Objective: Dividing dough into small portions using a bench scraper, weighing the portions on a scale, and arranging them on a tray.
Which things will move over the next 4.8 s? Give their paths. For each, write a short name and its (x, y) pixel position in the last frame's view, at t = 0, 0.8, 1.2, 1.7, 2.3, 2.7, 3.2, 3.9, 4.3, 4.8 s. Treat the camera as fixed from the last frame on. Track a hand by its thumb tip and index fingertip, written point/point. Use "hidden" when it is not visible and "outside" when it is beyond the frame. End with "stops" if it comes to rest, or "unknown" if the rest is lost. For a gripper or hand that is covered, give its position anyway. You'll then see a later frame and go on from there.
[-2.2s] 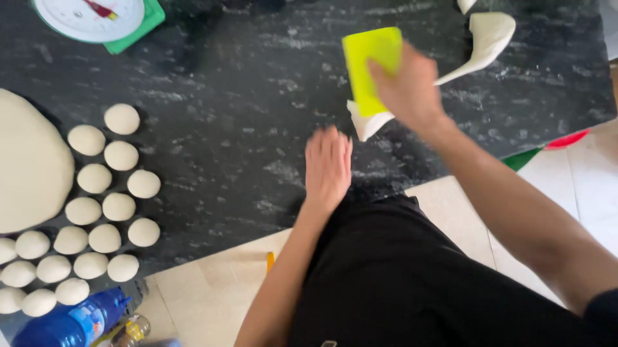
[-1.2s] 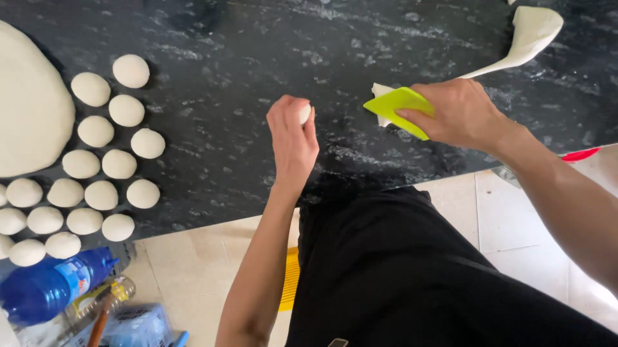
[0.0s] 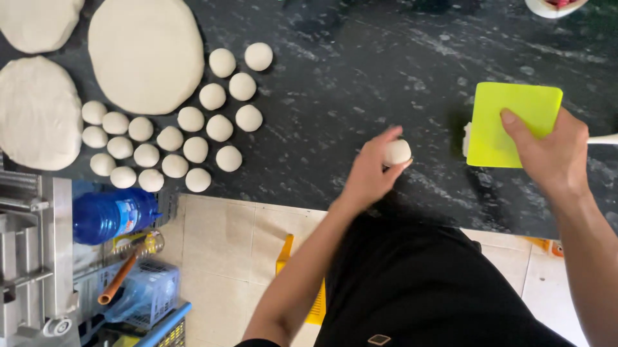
lime green bench scraper: (512, 123) (558, 158) (505, 141) (572, 125) (553, 133) (520, 136) (477, 141) (500, 124) (501, 128) (487, 134)
stretched dough strip: (601, 140) outside outside stops
small dough ball: (396, 152) (279, 84) stops
small dough ball: hidden hidden hidden (405, 141) (414, 79) (435, 136) (438, 138) (401, 149) (370, 122) (344, 101)
left hand: (406, 163)/(398, 136) (484, 142)/(498, 124) (492, 155)/(501, 133) (443, 138)/(430, 125) (451, 73)/(431, 76) (461, 139)/(451, 116) (460, 142)/(459, 124) (431, 134)/(419, 131) (395, 106)/(383, 106) (359, 101)/(342, 81)
right hand: (511, 121)/(527, 120) (557, 153)/(576, 154) (500, 141)/(523, 142) (562, 116)/(582, 121) (540, 123)/(563, 135) (511, 128)/(536, 139) (476, 140)/(490, 140) (493, 121)/(513, 122) (488, 124)/(513, 132) (486, 130)/(501, 134)

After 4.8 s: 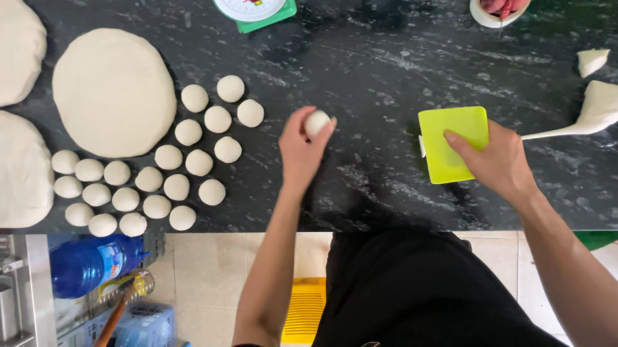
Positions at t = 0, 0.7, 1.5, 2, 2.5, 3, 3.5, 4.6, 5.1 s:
lime green bench scraper: (454, 143) outside (467, 132) (401, 158) (446, 116) (441, 138) (443, 138) (460, 127) (505, 113)
stretched dough strip: (594, 114) (603, 115) (399, 155) stops
small dough ball: (317, 124) (279, 85) stops
small dough ball: hidden hidden hidden (382, 163) (358, 193) (323, 167) (303, 138) (304, 162) outside
left hand: (330, 125)/(311, 108) (597, 100)/outside (391, 163)/(362, 136) (391, 175)/(384, 143) (370, 186)/(359, 177) (343, 156)/(330, 152) (323, 128)/(308, 134) (327, 161)/(309, 146) outside
right hand: (452, 139)/(467, 140) outside (464, 130)/(482, 130) (403, 159)/(416, 153) (446, 111)/(455, 102) (442, 135)/(449, 129) (429, 134)/(453, 135) (464, 123)/(471, 122) (512, 107)/(515, 112)

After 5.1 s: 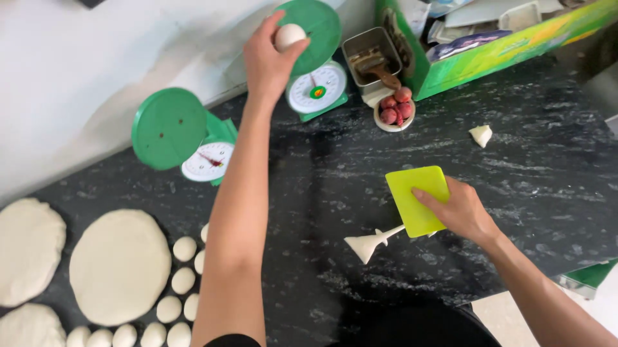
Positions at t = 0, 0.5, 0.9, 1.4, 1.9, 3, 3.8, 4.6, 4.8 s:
lime green bench scraper: (419, 200) (426, 203) (433, 207) (441, 210) (487, 216) (393, 216) (410, 203) (422, 201) (423, 202)
stretched dough strip: (370, 243) (370, 243) (370, 243) (370, 243) (394, 232) (377, 217) hidden hidden hidden
small dough ball: (290, 38) (289, 39) (288, 40) (287, 48) (245, 215) stops
small dough ball: hidden hidden hidden hidden hidden hidden (326, 254) (320, 248) (333, 210)
left hand: (307, 47)/(284, 16) (307, 41)/(278, 3) (307, 35)/(282, 4) (307, 56)/(290, 34) (361, 249)/(361, 226) (367, 226)/(358, 204) (325, 250)/(324, 237) (337, 236)/(330, 240) (350, 202)/(341, 214)
right hand: (419, 196)/(428, 195) (427, 199)/(433, 199) (434, 203)/(439, 203) (445, 208)/(450, 203) (486, 213)/(502, 212) (394, 215)/(405, 204) (410, 201)/(415, 194) (420, 198)/(430, 195) (416, 198)/(431, 200)

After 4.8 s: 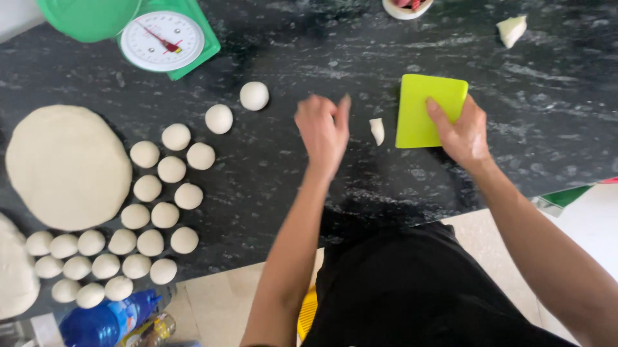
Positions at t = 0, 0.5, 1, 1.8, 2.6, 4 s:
lime green bench scraper: (431, 111) (428, 112) (425, 114) (362, 144) (378, 140) (538, 127)
small dough ball: (324, 116) (336, 144) (308, 151) (348, 151) (300, 139) (237, 154)
small dough scrap: (377, 130) (377, 130) (377, 130) (377, 130) (377, 130) (354, 135)
left hand: (345, 106)/(333, 121) (355, 129)/(343, 140) (326, 152)/(310, 141) (355, 156)/(345, 139) (304, 133)/(297, 145) (387, 137)/(380, 115)
right hand: (424, 105)/(440, 109) (420, 105)/(438, 114) (416, 109)/(434, 117) (361, 145)/(375, 139) (371, 136)/(395, 134) (537, 124)/(555, 128)

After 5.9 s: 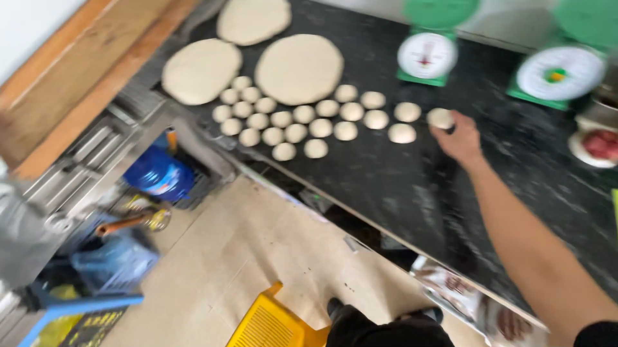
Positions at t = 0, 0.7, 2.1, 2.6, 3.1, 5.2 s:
small dough ball: (440, 119) (450, 122) (385, 161) (394, 187) hidden outside
right hand: (436, 127)/(452, 115) (437, 124)/(451, 113) (381, 145)/(381, 149) (382, 167)/(394, 175) unknown

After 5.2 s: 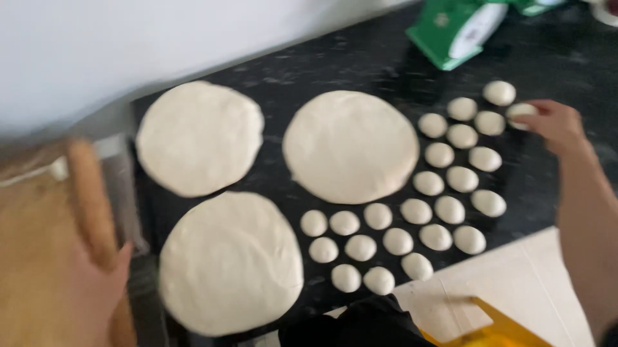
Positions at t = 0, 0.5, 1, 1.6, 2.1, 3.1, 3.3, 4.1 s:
small dough ball: (521, 116) (175, 163) (73, 200) (68, 201) stops
small dough ball: (485, 159) (485, 159) (485, 159) (485, 159) (491, 163) (38, 237) (64, 233) (67, 239)
left hand: (137, 238)/(95, 220) (107, 260)/(58, 254) (91, 267)/(45, 261) (119, 259)/(67, 249) (135, 254)/(82, 246) (94, 276)/(44, 267) (105, 276)/(52, 266) (127, 262)/(79, 253)
right hand: (516, 117)/(524, 104) (182, 180)/(163, 157) (66, 205)/(53, 195) (396, 146)/(399, 139) (480, 171)/(494, 154) (53, 240)/(26, 229) (74, 237)/(58, 221) (482, 202)/(505, 196)

